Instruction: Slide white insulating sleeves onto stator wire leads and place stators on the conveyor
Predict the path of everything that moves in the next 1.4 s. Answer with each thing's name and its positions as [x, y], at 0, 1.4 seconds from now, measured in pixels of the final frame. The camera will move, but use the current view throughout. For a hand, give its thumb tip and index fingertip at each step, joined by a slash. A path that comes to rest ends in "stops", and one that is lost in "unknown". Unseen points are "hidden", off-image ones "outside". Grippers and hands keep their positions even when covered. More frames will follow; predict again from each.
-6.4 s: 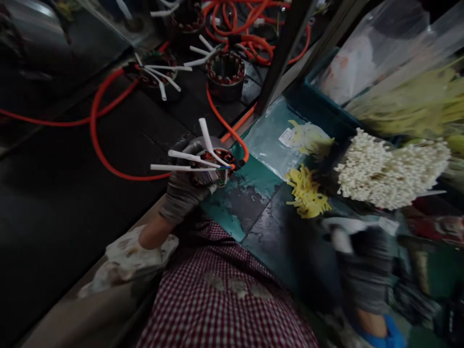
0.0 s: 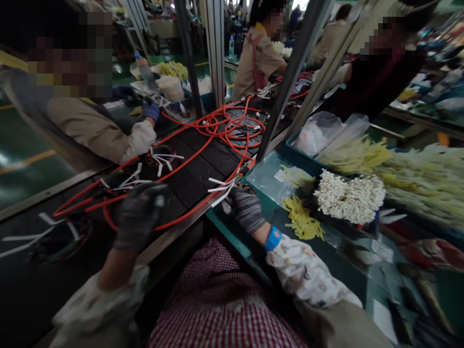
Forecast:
left hand: [173, 191]/[181, 186] [254, 196]/[255, 192]
right hand: [221, 201]/[223, 194] [263, 205]/[260, 200]

